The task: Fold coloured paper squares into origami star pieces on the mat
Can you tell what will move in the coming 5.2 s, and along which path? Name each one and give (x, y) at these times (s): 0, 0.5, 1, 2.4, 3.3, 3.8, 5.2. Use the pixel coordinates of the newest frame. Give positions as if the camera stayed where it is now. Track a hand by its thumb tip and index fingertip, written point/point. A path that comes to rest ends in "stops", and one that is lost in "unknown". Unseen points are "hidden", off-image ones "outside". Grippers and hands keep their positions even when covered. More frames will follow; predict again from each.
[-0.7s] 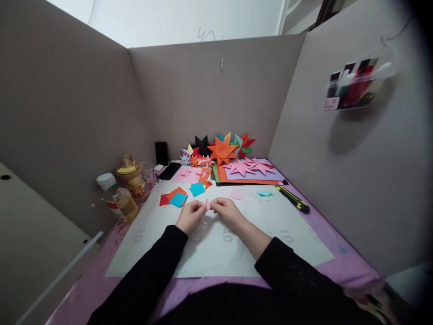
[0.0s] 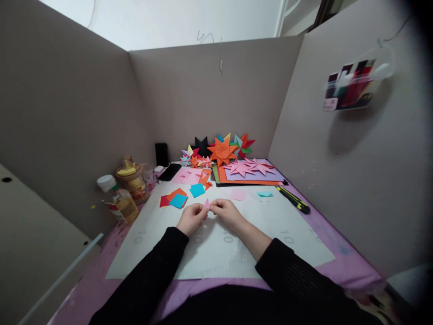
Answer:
right hand: (210, 207)/(211, 210) (210, 208)/(206, 202) (210, 208)/(208, 205) (211, 206)/(214, 208) (209, 206)/(212, 209) stops

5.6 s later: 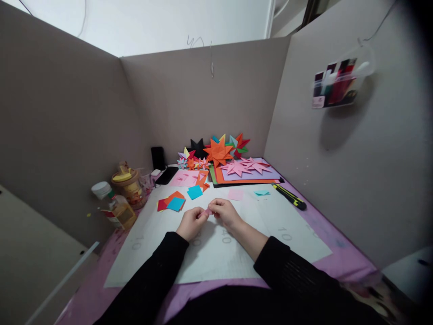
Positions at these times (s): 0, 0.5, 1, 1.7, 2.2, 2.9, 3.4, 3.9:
small folded pink paper piece: (208, 211) (208, 208) (206, 208) (206, 206) (201, 187) hidden hidden hidden
pink paper square: (235, 195) (235, 195) (235, 195) (235, 195) (235, 195) (235, 195) (234, 194) (210, 204)
left hand: (209, 213)/(204, 220) (208, 211)/(208, 218) (208, 215)/(205, 206) (202, 210)/(201, 210) (202, 212)/(203, 211) (204, 220)/(210, 218) (211, 216)/(215, 214) (210, 201)/(208, 194)
right hand: (209, 205)/(210, 210) (209, 204)/(214, 210) (210, 203)/(216, 209) (210, 203)/(212, 205) (204, 187)/(206, 183) (199, 169)/(199, 168) (237, 199)/(240, 189) (217, 205)/(215, 194)

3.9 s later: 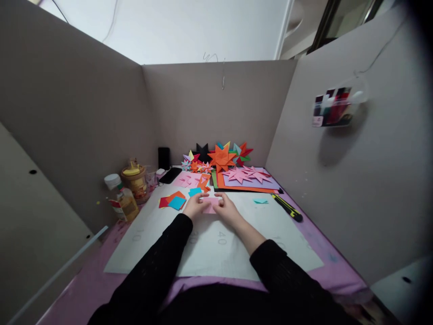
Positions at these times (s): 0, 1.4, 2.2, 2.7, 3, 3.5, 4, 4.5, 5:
left hand: (211, 202)/(209, 196) (216, 212)/(211, 197) (214, 208)/(212, 204) stops
right hand: (217, 207)/(215, 196) (218, 204)/(221, 206) (216, 206)/(220, 201) (216, 205)/(219, 201) (216, 205)/(219, 201) (215, 205)/(217, 205) (217, 204)/(218, 208) (218, 203)/(220, 208) (212, 207)/(212, 208)

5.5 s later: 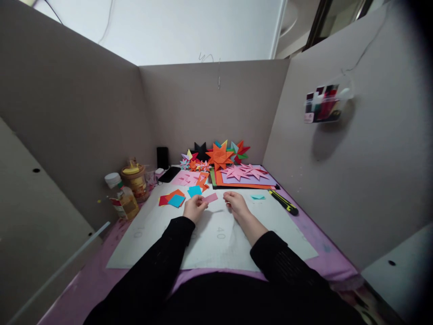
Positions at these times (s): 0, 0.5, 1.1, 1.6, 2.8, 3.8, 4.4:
pink paper square: (210, 199) (213, 197) (213, 197) (212, 200) (212, 206) (207, 208) (207, 211)
left hand: (209, 202)/(205, 200) (210, 203)/(206, 200) (210, 203)/(207, 198) (205, 203)/(206, 200) (210, 206)/(209, 199) (200, 207)/(202, 199) (203, 219)/(210, 220)
right hand: (222, 196)/(223, 198) (212, 200)/(214, 204) (223, 193)/(225, 195) (221, 200)/(221, 197) (217, 205)/(216, 200) (213, 210)/(209, 212) (213, 214)/(211, 216)

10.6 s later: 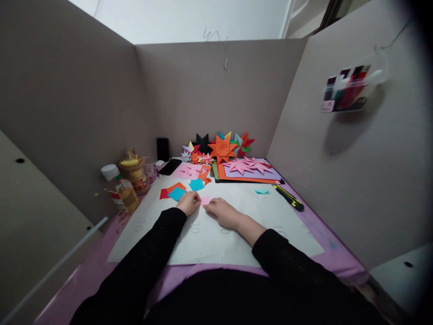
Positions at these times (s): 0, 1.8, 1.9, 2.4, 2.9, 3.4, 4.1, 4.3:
pink paper square: (205, 201) (203, 201) (203, 201) (203, 201) (205, 202) (202, 201) (199, 194) (200, 194)
left hand: (199, 202)/(199, 201) (201, 214)/(209, 208) (201, 213)/(209, 208) (203, 214)/(208, 210) (202, 215)/(209, 210) (198, 213)/(208, 208) (202, 198)/(194, 190) (199, 197)/(192, 190)

